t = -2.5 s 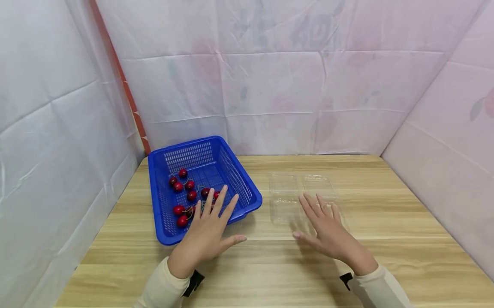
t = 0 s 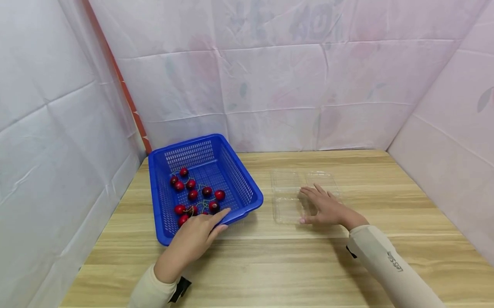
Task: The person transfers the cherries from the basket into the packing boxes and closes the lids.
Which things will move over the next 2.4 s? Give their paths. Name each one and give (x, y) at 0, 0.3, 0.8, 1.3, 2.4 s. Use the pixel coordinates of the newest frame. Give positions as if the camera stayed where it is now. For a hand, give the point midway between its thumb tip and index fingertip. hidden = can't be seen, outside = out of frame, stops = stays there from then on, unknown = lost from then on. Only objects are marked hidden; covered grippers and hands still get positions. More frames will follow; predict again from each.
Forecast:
left hand: (235, 221) (235, 221) (230, 219) (216, 191) (202, 142)

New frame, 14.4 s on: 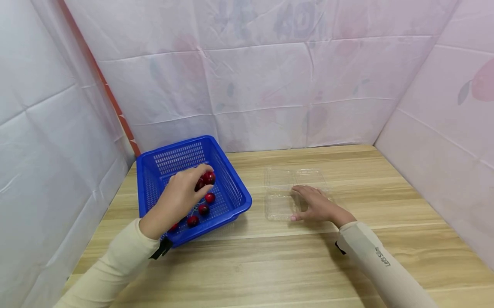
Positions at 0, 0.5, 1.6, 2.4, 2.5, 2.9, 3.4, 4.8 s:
pair of red cherries: (205, 180) (212, 184) (235, 198) (255, 206) (257, 206) (262, 208) (271, 211) (280, 210)
left hand: (220, 180) (227, 184) (251, 198) (268, 208) (271, 207) (276, 210) (283, 214) (292, 213)

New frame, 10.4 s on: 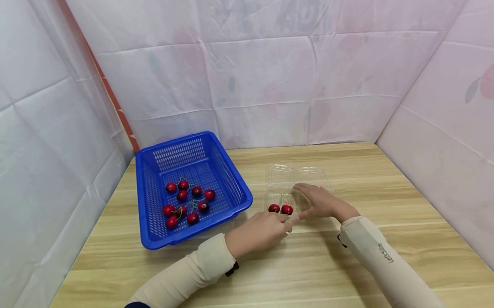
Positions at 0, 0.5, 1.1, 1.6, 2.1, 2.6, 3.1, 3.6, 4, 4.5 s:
left hand: (295, 236) (285, 245) (277, 253) (268, 252) (258, 250) (253, 243) (242, 226) (230, 207) (222, 196) (213, 186)

